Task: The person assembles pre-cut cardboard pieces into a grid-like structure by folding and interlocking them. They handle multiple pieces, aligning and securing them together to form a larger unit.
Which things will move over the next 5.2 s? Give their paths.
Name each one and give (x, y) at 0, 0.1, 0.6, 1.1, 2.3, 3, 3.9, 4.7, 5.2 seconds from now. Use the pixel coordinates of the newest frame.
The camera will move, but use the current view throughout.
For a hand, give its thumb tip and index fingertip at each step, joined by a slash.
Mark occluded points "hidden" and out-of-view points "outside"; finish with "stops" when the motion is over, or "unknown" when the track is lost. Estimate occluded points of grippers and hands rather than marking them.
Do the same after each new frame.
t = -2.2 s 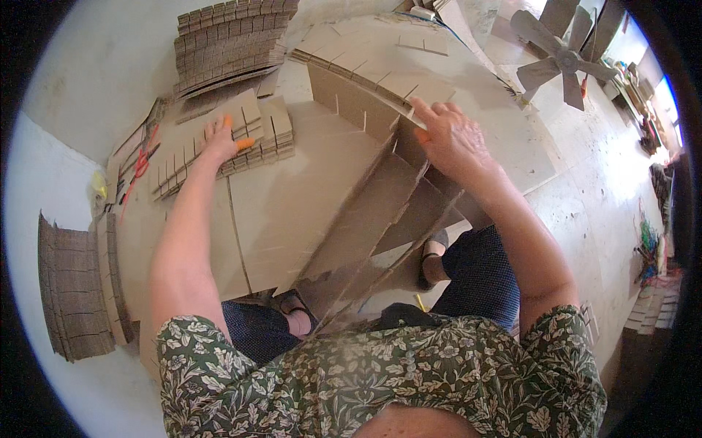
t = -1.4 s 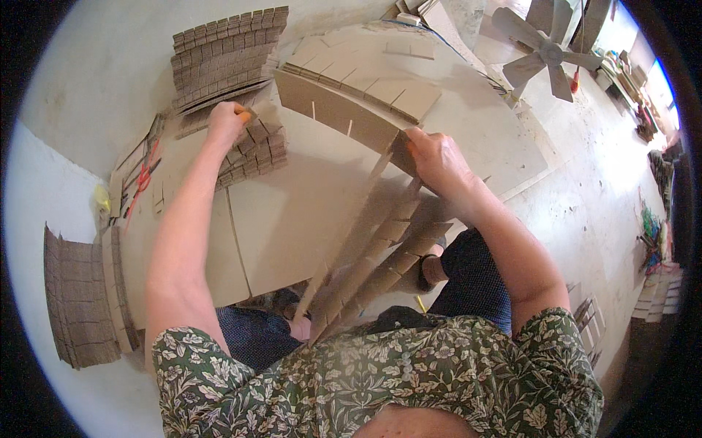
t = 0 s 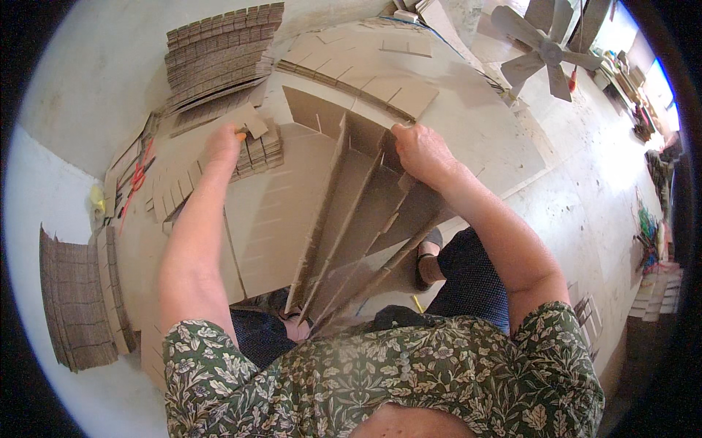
interlocked cardboard grid: (373, 203) (371, 203) (375, 203) (375, 203) (354, 200) (362, 202) (357, 179) (357, 179) (331, 187)
long many-slotted cardboard strip: (320, 214) (318, 215) (324, 219) (323, 212) (327, 230) (317, 219) (319, 196) (319, 196) (275, 177)
long many-slotted cardboard strip: (197, 159) (192, 164) (206, 167) (264, 204) (275, 215) (264, 198) (292, 184) (292, 184) (253, 168)
five-slot cardboard strip: (356, 71) (356, 71) (356, 71) (356, 71) (356, 71) (356, 71) (356, 71) (411, 35) (381, 80)
left hand: (244, 132)/(237, 134) (240, 129)/(233, 135) (241, 107)/(233, 116) (293, 106)/(290, 115) (305, 135)/(311, 143) (271, 126)/(268, 118) (255, 163)/(246, 149) (268, 206)/(252, 179) (316, 284)/(318, 271)
right hand: (402, 145)/(401, 140) (402, 145)/(402, 142) (411, 151)/(412, 147) (409, 147)/(410, 143) (384, 147)/(380, 144) (400, 139)/(397, 139) (398, 100)/(415, 79) (458, 65)/(460, 63) (488, 139)/(488, 131)

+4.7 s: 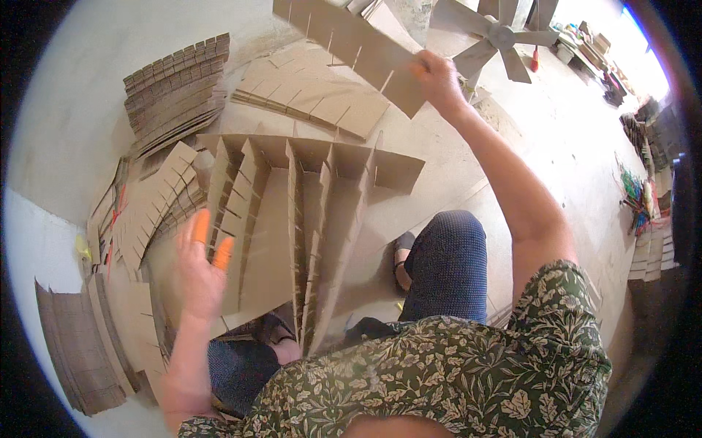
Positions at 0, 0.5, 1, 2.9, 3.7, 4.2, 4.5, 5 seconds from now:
interlocked cardboard grid: (298, 214) (286, 216) (275, 216) (275, 238) (278, 242) (287, 235) stops
long many-slotted cardboard strip: (241, 214) (241, 215) (240, 217) (230, 241) (222, 245) (224, 234) (235, 232) (234, 232)
long many-slotted cardboard strip: (217, 203) (217, 210) (216, 213) (201, 236) (196, 236) (197, 228) (196, 226) (205, 230)
five-slot cardboard strip: (351, 46) (309, 110) (318, 152) (298, 183) (306, 196) (308, 193) (302, 184) (299, 188)
left hand: (230, 244)/(211, 220) (287, 313)/(287, 300) (264, 306)/(269, 293) (344, 243)/(337, 233) (298, 199)/(281, 192) (282, 196)/(273, 195) (254, 180)/(243, 171) (231, 172)/(223, 170)
right hand: (406, 68)/(409, 65) (441, 145)/(440, 137) (417, 174)/(420, 171) (380, 201)/(368, 182) (397, 223)/(376, 190) (400, 229)/(370, 196) stops

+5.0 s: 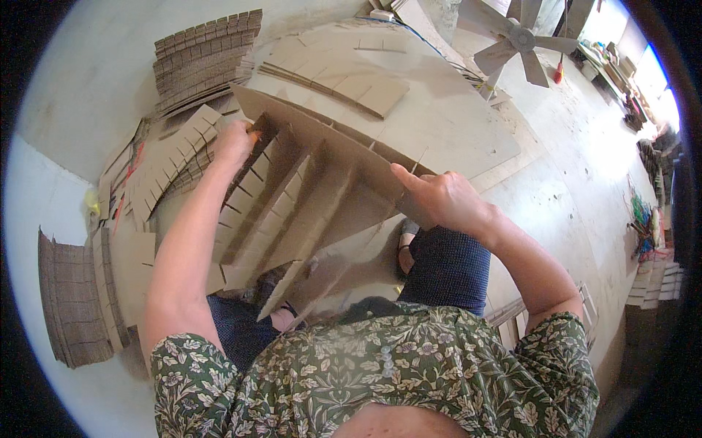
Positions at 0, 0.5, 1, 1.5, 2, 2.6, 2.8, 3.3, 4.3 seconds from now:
five-slot cardboard strip: (335, 77) (335, 77) (335, 77) (339, 73) (369, 59) (281, 109) (293, 127) (380, 92) (321, 147)
five-slot cardboard strip: hidden hidden hidden hidden hidden hidden (259, 169) (154, 220) (153, 265)
left hand: (257, 134)/(249, 132) (248, 128)/(241, 125) (194, 212)/(188, 200) (219, 251)/(213, 237) (222, 255)/(212, 238) (289, 188)/(295, 174) (288, 189)/(292, 191) (147, 244)/(159, 238) (190, 202)/(184, 182)
right hand: (423, 200)/(396, 164) (412, 186)/(386, 157) (379, 108)/(398, 77) (391, 106)/(409, 90) (419, 75)/(425, 75) (425, 168)/(417, 171) (408, 197)/(400, 195) (477, 172)/(474, 164) (429, 183)/(428, 177)

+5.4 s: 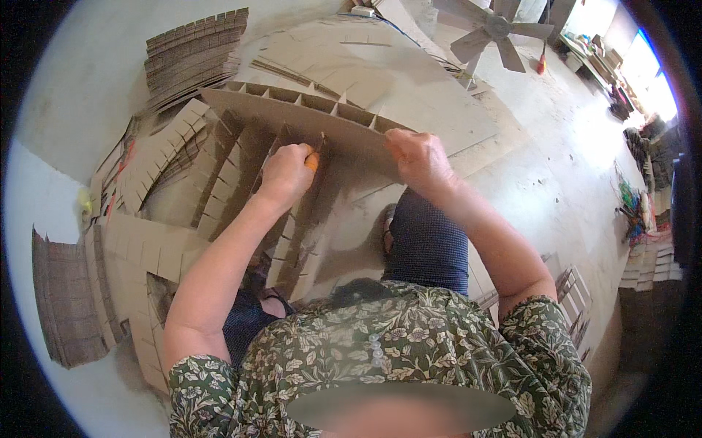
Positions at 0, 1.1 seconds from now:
left hand: (315, 157)/(310, 156) (346, 181)/(340, 175)
right hand: (396, 150)/(398, 150) (402, 163)/(401, 157)

